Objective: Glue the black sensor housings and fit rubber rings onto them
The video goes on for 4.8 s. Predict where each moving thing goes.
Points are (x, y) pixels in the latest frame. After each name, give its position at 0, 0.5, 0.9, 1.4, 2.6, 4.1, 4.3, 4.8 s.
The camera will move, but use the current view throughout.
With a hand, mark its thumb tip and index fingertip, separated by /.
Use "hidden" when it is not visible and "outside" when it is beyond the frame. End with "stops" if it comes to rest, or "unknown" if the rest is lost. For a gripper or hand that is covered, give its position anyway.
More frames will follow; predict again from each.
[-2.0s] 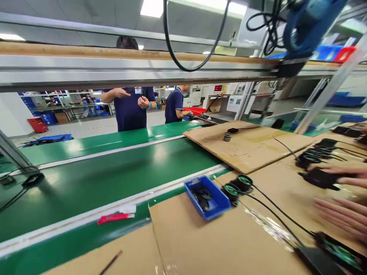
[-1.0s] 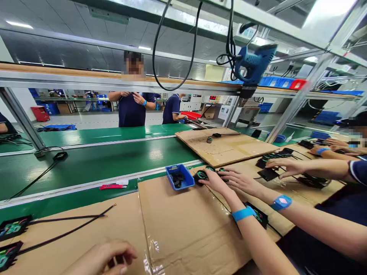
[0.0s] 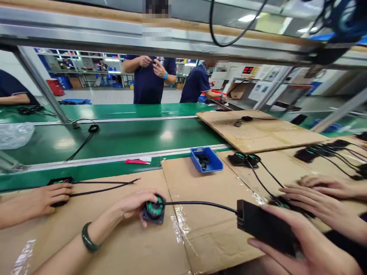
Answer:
black sensor housing with cable and box: (154, 209) (132, 209) (130, 199) (138, 201) (143, 213) stops
small white glue bottle: (146, 159) (146, 159) (145, 158) (173, 181) (177, 192) (165, 204) (165, 206) (172, 190)
left hand: (157, 201)/(167, 201) (134, 189)/(141, 199) (131, 184)/(137, 192) (141, 201)/(145, 193) (153, 225)/(145, 199) (151, 222)/(145, 200) (151, 221)/(146, 200) (153, 223)/(145, 205)
right hand: (249, 233)/(253, 203) (162, 177)/(162, 175) (138, 158)/(145, 159) (175, 176)/(167, 180) (176, 190)/(171, 189) (160, 208)/(155, 197) (160, 210)/(156, 201) (173, 189)/(168, 186)

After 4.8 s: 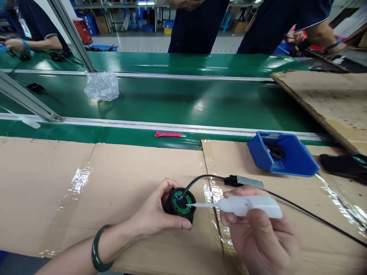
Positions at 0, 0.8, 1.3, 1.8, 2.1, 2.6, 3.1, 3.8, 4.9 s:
black sensor housing with cable and box: (180, 205) (183, 209) (184, 210) (176, 198) (173, 190) (171, 187) (172, 188) (174, 187) (178, 185)
small white glue bottle: (248, 206) (219, 230) (223, 230) (271, 180) (222, 132) (195, 129) stops
left hand: (195, 232)/(179, 194) (198, 241)/(182, 200) (197, 242)/(182, 200) (186, 216)/(182, 186) (178, 200)/(177, 180) (170, 200)/(177, 176) (175, 201)/(177, 180) (174, 200)/(172, 169) (185, 193)/(179, 181)
right hand: (256, 209)/(238, 197) (205, 230)/(206, 214) (213, 232)/(211, 213) (272, 183)/(267, 171) (216, 132)/(217, 126) (192, 135)/(193, 124) (193, 179)/(193, 184) (273, 151)/(266, 143) (182, 203)/(183, 181)

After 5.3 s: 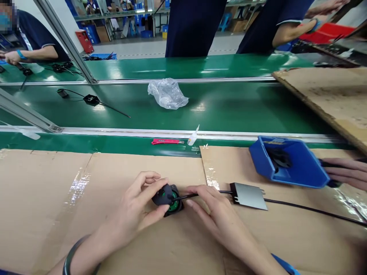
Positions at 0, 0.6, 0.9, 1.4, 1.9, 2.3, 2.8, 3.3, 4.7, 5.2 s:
black sensor housing with cable and box: (171, 201) (173, 198) (173, 197) (174, 197) (174, 196) (175, 196) (176, 192) (175, 200) (174, 208) (170, 208)
black rubber ring: (164, 196) (170, 198) (170, 197) (171, 199) (172, 199) (173, 198) (172, 194) (173, 202) (176, 207) (173, 206)
left hand: (163, 200)/(169, 181) (170, 207)/(175, 202) (174, 206)/(175, 194) (178, 208)/(178, 195) (165, 205)/(178, 201) (170, 202)/(179, 200) (181, 210)/(182, 199) (171, 211)/(175, 204) (175, 194)/(179, 197) (166, 181)/(179, 186)
right hand: (189, 198)/(183, 193) (186, 194)/(176, 195) (186, 195)/(176, 196) (186, 194)/(176, 196) (186, 194)/(175, 194) (187, 194)/(176, 194) (194, 192)/(182, 184) (181, 208)/(174, 185) (175, 205)/(166, 192) (177, 203)/(170, 190)

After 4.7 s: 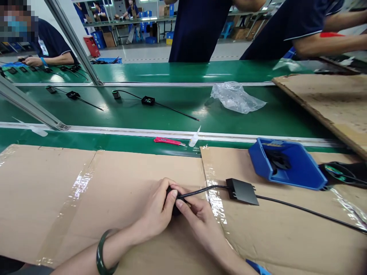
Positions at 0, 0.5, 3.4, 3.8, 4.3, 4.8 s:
black sensor housing with cable and box: (174, 201) (174, 201) hidden (39, 167) stops
black sensor housing with cable and box: (337, 174) (337, 174) (350, 170) (290, 200) (174, 202) (159, 204)
black rubber ring: (176, 202) (168, 202) hidden hidden hidden outside
left hand: (176, 189)/(179, 193) (167, 177)/(180, 183) unknown
right hand: (176, 199)/(167, 188) (177, 197)/(171, 187) (347, 171)/(354, 160) (308, 230)/(343, 193) (294, 243)/(307, 215) (189, 135)/(191, 133)

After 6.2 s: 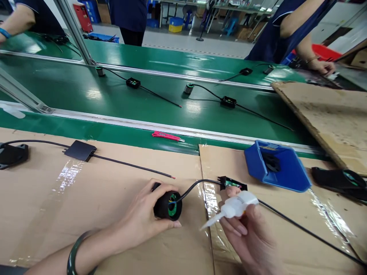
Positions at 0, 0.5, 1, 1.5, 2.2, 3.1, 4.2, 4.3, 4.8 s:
black sensor housing with cable and box: (168, 205) (168, 207) (169, 208) (169, 208) (168, 208) (175, 216) (166, 203) stops
small white glue bottle: (236, 206) (227, 212) (214, 228) (212, 234) (210, 236) (210, 238) (263, 172) (238, 150) (194, 134)
left hand: (177, 223)/(179, 193) (175, 223)/(179, 195) (169, 220)/(180, 198) (168, 220)/(179, 198) (168, 221)/(179, 197) (189, 251)/(183, 207) (177, 221)/(174, 194) (175, 220)/(173, 192) (170, 219)/(171, 193)
right hand: (247, 202)/(228, 196) (226, 213)/(221, 202) (205, 232)/(205, 216) (204, 239)/(203, 220) (204, 238)/(201, 223) (200, 239)/(204, 220) (244, 170)/(252, 162) (222, 152)/(228, 144) (193, 140)/(195, 130)

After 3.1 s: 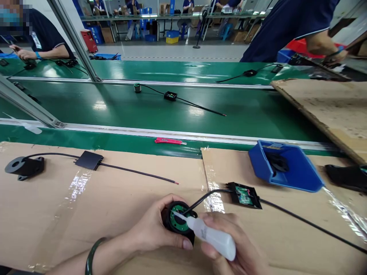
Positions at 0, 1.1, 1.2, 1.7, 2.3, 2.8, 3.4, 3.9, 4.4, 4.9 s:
black sensor housing with cable and box: (179, 220) (171, 208) (170, 207) (169, 207) (171, 208) (172, 210) (173, 223) (172, 230) (174, 211) (175, 208)
small white glue bottle: (212, 238) (256, 171) (234, 151) (195, 138) stops
black rubber ring: hidden hidden hidden hidden hidden hidden (263, 192) (176, 227) (166, 211) (172, 204)
left hand: (195, 255)/(188, 210) (183, 226)/(178, 198) (182, 225)/(178, 196) (176, 224)/(176, 197) (179, 222)/(177, 194) (179, 217)/(186, 207) (193, 227)/(195, 199) (203, 255)/(197, 215) (169, 228)/(172, 205) (173, 215)/(179, 208)
right hand: (204, 241)/(206, 221) (243, 170)/(251, 162) (222, 154)/(227, 146) (194, 144)/(196, 134) (272, 171)/(274, 168) (275, 166)/(271, 164) (275, 204)/(279, 187) (197, 242)/(186, 241) (193, 202)/(188, 205) (191, 201)/(180, 201)

